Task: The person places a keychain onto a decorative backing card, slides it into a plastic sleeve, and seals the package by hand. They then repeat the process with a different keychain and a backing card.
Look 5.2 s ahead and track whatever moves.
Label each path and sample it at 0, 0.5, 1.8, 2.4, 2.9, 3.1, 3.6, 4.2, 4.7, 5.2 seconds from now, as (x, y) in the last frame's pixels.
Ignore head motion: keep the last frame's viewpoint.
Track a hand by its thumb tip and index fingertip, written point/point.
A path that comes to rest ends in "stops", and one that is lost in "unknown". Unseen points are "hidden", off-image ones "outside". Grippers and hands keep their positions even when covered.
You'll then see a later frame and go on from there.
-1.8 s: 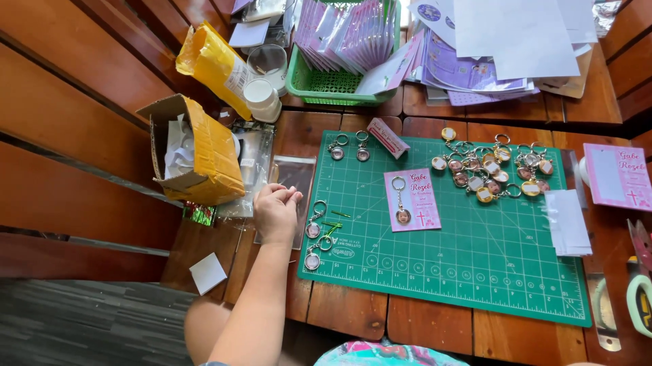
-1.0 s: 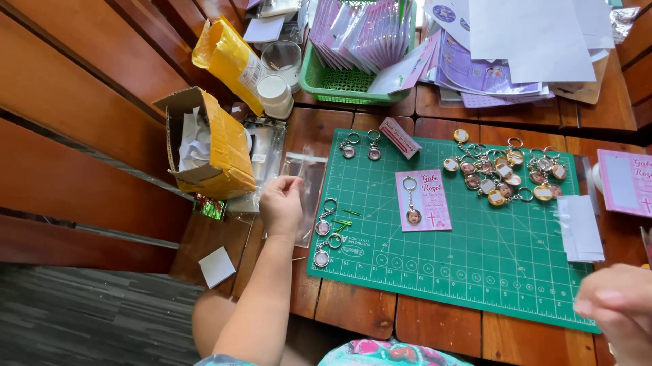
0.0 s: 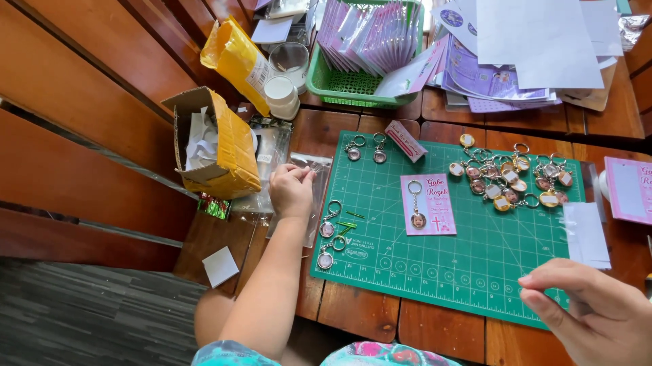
pink backing card with keychain: (428, 204) (428, 204) (428, 204) (431, 203) (433, 201) (436, 209) (476, 190) (498, 201) (493, 221) (493, 218)
clear plastic sleeve: (302, 200) (294, 198) (403, 172) (400, 239) (396, 247) (396, 247) (419, 205) (429, 208) (425, 216) (428, 216)
left hand: (312, 172)/(308, 171) (286, 159)/(289, 160) (386, 164)/(389, 169) (407, 197)/(404, 204) (402, 196)/(401, 203) (402, 194)/(401, 201) (408, 184)/(408, 187) (440, 184)/(434, 192) (445, 195)/(435, 201) (453, 192)/(441, 198)
right hand: (526, 295)/(524, 280) (529, 296)/(524, 281) (441, 226)/(457, 204) (437, 203)/(449, 192) (434, 216)/(442, 201) (422, 223)/(431, 212) (472, 208)/(492, 198) (517, 212)/(512, 178) (508, 222)/(499, 197) (511, 214)/(499, 193)

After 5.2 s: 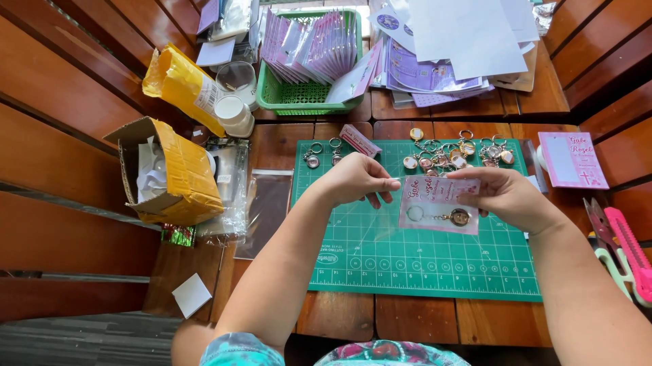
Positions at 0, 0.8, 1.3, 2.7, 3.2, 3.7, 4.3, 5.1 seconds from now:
pink backing card with keychain: (439, 204) (440, 200) (438, 196) (447, 192) (437, 195) (431, 192) (418, 196) (405, 214)
clear plastic sleeve: (383, 211) (378, 208) (377, 207) (384, 208) (386, 211) (398, 208) (407, 207) (399, 225)
left hand: (401, 185)/(393, 192) (400, 176)/(395, 188) (397, 174)/(396, 178) (400, 182)/(398, 182) (408, 188)/(403, 188) (416, 185)/(412, 184) (419, 202)/(415, 190) (432, 201)/(432, 182)
right hand: (460, 197)/(447, 179) (460, 191)/(449, 175) (458, 189)/(446, 172) (468, 181)/(452, 167) (455, 183)/(439, 170) (445, 176)/(429, 148) (449, 175)/(440, 173) (436, 196)/(435, 184)

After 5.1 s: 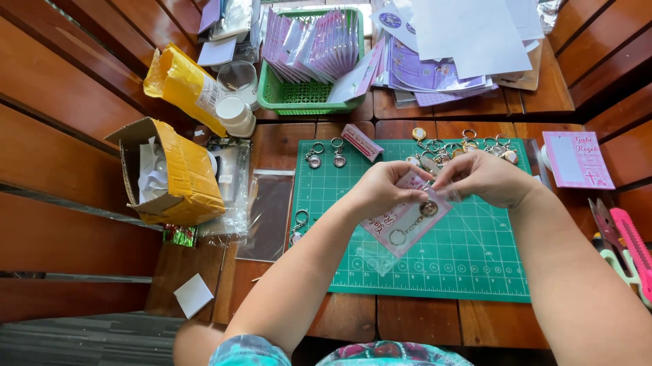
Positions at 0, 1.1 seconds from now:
left hand: (433, 201)/(433, 182) (426, 199)/(423, 172)
right hand: (437, 196)/(436, 185) (421, 205)/(424, 183)

